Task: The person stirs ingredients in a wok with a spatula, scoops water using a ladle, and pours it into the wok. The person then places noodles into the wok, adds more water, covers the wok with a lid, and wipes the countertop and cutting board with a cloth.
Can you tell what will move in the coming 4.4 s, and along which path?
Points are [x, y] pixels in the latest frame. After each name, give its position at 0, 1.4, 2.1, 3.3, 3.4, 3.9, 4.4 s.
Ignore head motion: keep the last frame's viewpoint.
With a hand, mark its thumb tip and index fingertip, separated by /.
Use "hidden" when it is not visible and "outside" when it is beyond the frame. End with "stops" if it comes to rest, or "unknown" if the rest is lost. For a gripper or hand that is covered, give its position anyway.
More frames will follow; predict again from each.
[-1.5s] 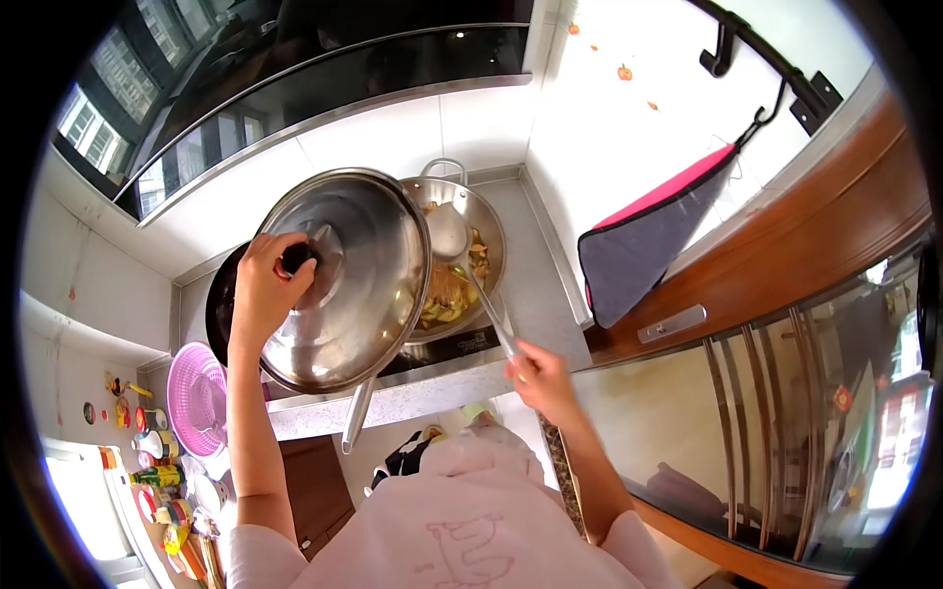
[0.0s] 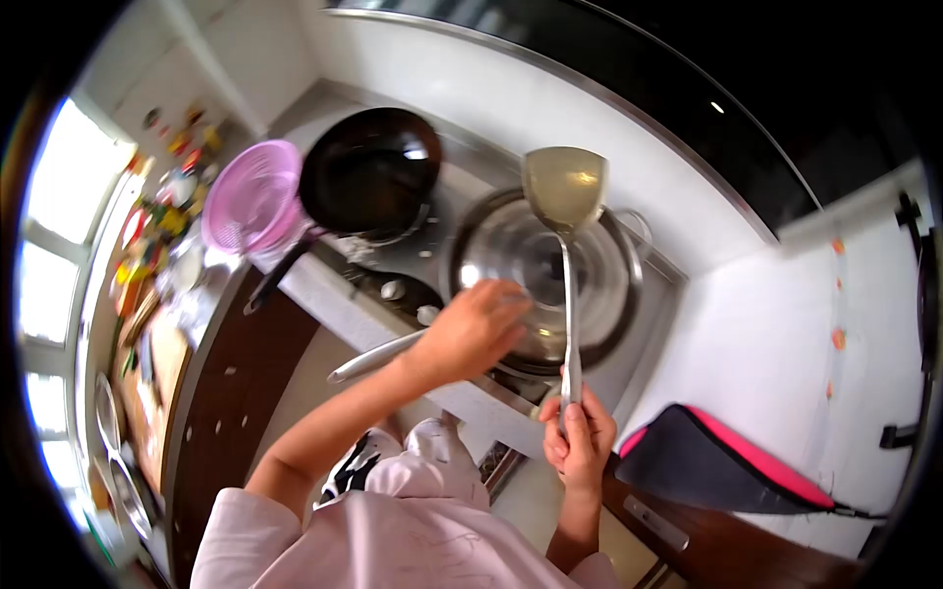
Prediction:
metal spatula: [569, 258] [131, 341] [139, 313] [121, 356] [121, 356] hidden hidden
left hand: [518, 333]/[528, 304] [165, 472]/[163, 465] [136, 421]/[137, 416] [133, 475]/[134, 472] [138, 489]/[138, 487] [182, 581]/[182, 579] outside
right hand: [571, 405]/[566, 371] [157, 360]/[158, 365] [153, 337]/[159, 338] [126, 402]/[119, 386] [124, 420]/[116, 408] [146, 527]/[142, 527] [179, 578]/[179, 580]

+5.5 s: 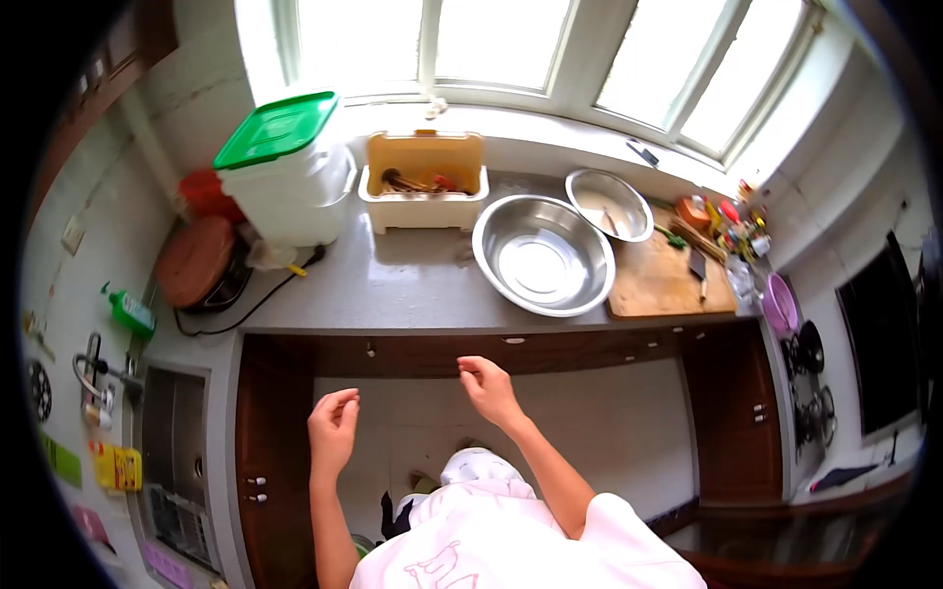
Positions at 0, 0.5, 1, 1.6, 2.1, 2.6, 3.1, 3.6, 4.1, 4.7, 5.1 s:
grey-green cloth: hidden hidden [464, 282] [464, 292] [344, 281] [471, 296] [307, 296] [436, 309] [620, 367] [661, 321] [662, 284]
left hand: [352, 403]/[355, 393] [464, 292]/[466, 277] [465, 303]/[476, 292] [406, 343]/[409, 330] [300, 329]/[290, 310] [307, 328]/[296, 304] [287, 335]/[281, 311] [383, 338]/[385, 321] [575, 357]/[580, 350] [667, 319]/[665, 317] [662, 278]/[658, 274]
right hand: [465, 372]/[461, 359] [575, 380]/[572, 373] [538, 378]/[532, 374] [427, 307]/[446, 285] [327, 311]/[326, 291] [448, 302]/[463, 287] [291, 330]/[283, 309] [435, 336]/[424, 318] [632, 365]/[633, 355] [662, 329]/[661, 324] [699, 290]/[701, 284]

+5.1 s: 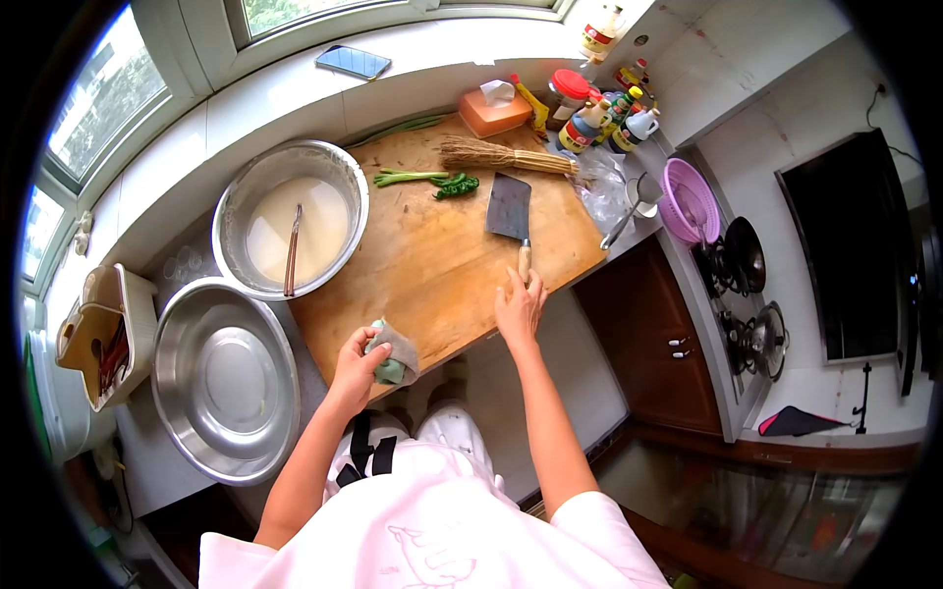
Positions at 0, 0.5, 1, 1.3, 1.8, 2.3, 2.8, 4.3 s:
cleaver with wooden handle: [513, 218] [545, 197] stops
grey-green cloth: [392, 355] [456, 261] [466, 221] [433, 229] [388, 327] [426, 265] [447, 287] [406, 214]
left hand: [389, 345]/[384, 332] [453, 257]/[446, 250] [385, 331]/[372, 323] [388, 381]/[354, 363] [389, 398]/[354, 368] [388, 404]/[356, 371] [386, 406]/[357, 371] [378, 403]/[355, 369]
right hand: [504, 288]/[509, 273] [537, 240]/[541, 218] [470, 230]/[469, 204] [423, 221]/[417, 199] [379, 327]/[355, 319] [421, 266]/[407, 250] [465, 284]/[445, 265] [408, 226]/[394, 213]

